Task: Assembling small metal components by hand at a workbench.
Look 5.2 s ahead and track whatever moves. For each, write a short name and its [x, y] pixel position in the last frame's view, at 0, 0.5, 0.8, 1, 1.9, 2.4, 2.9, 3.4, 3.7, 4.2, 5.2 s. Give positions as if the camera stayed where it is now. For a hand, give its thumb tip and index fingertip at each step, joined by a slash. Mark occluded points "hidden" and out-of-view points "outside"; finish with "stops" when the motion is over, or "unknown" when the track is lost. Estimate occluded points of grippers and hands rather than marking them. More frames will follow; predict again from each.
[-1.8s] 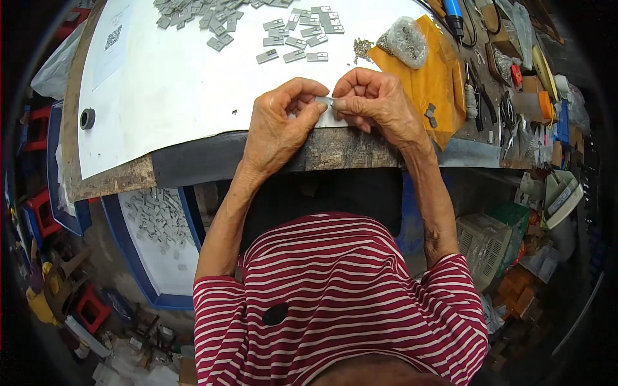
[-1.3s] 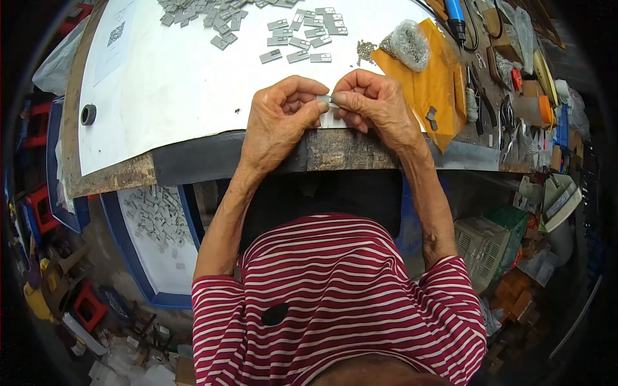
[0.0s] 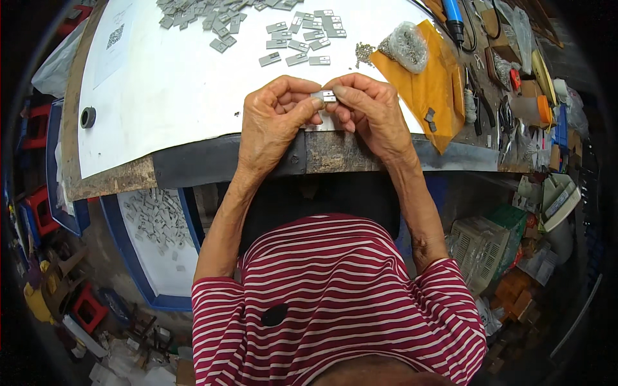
small gray metal plate: [325, 96] [327, 97] [325, 95] [316, 93] [256, 49] stops
small gray metal plate: [218, 45] [218, 45] [218, 45] [218, 45] [218, 45] [218, 45] [213, 52] [212, 63] [254, 70] [310, 90] [325, 99]
left hand: [318, 100]/[319, 91] [320, 101]/[319, 92] [318, 105]/[317, 91] [311, 101]/[309, 86] [254, 56]/[251, 51] [220, 57]/[218, 47] [225, 54]/[214, 43] [213, 65]/[204, 59] [241, 72]/[238, 59] [289, 92]/[286, 87] [306, 99]/[307, 89]
right hand: [340, 87]/[326, 89] [339, 89]/[327, 89] [336, 88]/[325, 88] [332, 86]/[319, 87] [339, 101]/[326, 96] [342, 101]/[331, 96] [339, 104]/[328, 98] [386, 123]/[375, 116] [447, 114]/[445, 108] [435, 115]/[438, 110] [441, 106]/[438, 107]

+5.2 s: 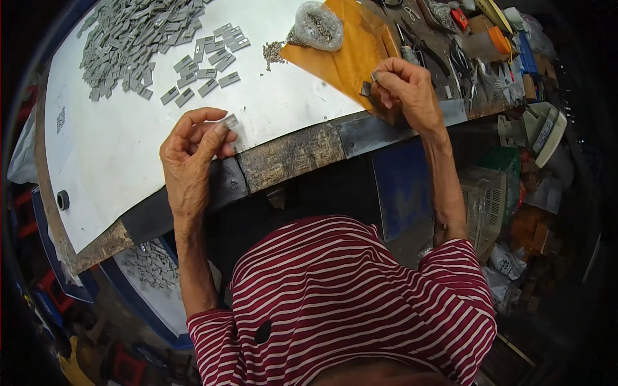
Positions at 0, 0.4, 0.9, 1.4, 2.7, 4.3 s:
small gray metal plate: [229, 123] [239, 115] [238, 114] [240, 115] [249, 137] [250, 124]
tiny metal insert: [374, 76] [293, 93] [267, 98] [251, 106] hidden hidden
left hand: [222, 125]/[223, 114] [239, 123]/[237, 108] [241, 125]/[238, 108] [237, 122]/[239, 108] [240, 137]/[245, 138] [248, 134]/[248, 120]
right hand: [375, 75]/[374, 77] [299, 86]/[295, 92] [272, 92]/[268, 99] [257, 104]/[254, 104] [256, 129]/[256, 121] [259, 118]/[257, 116]

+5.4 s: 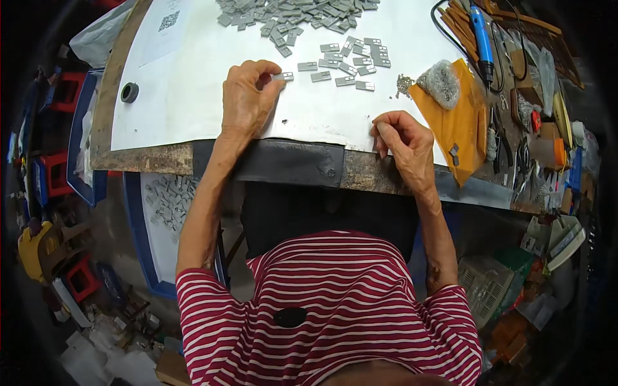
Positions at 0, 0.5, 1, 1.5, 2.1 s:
small gray metal plate: [283, 76] [303, 73] [301, 74] [301, 74] hidden
small gray metal plate: [284, 51] [284, 51] [283, 51] [275, 52] [348, 91]
left hand: [282, 83]/[278, 74] [300, 81]/[295, 72] [281, 57]/[285, 48] [275, 56]/[277, 49] [337, 88]/[339, 75]

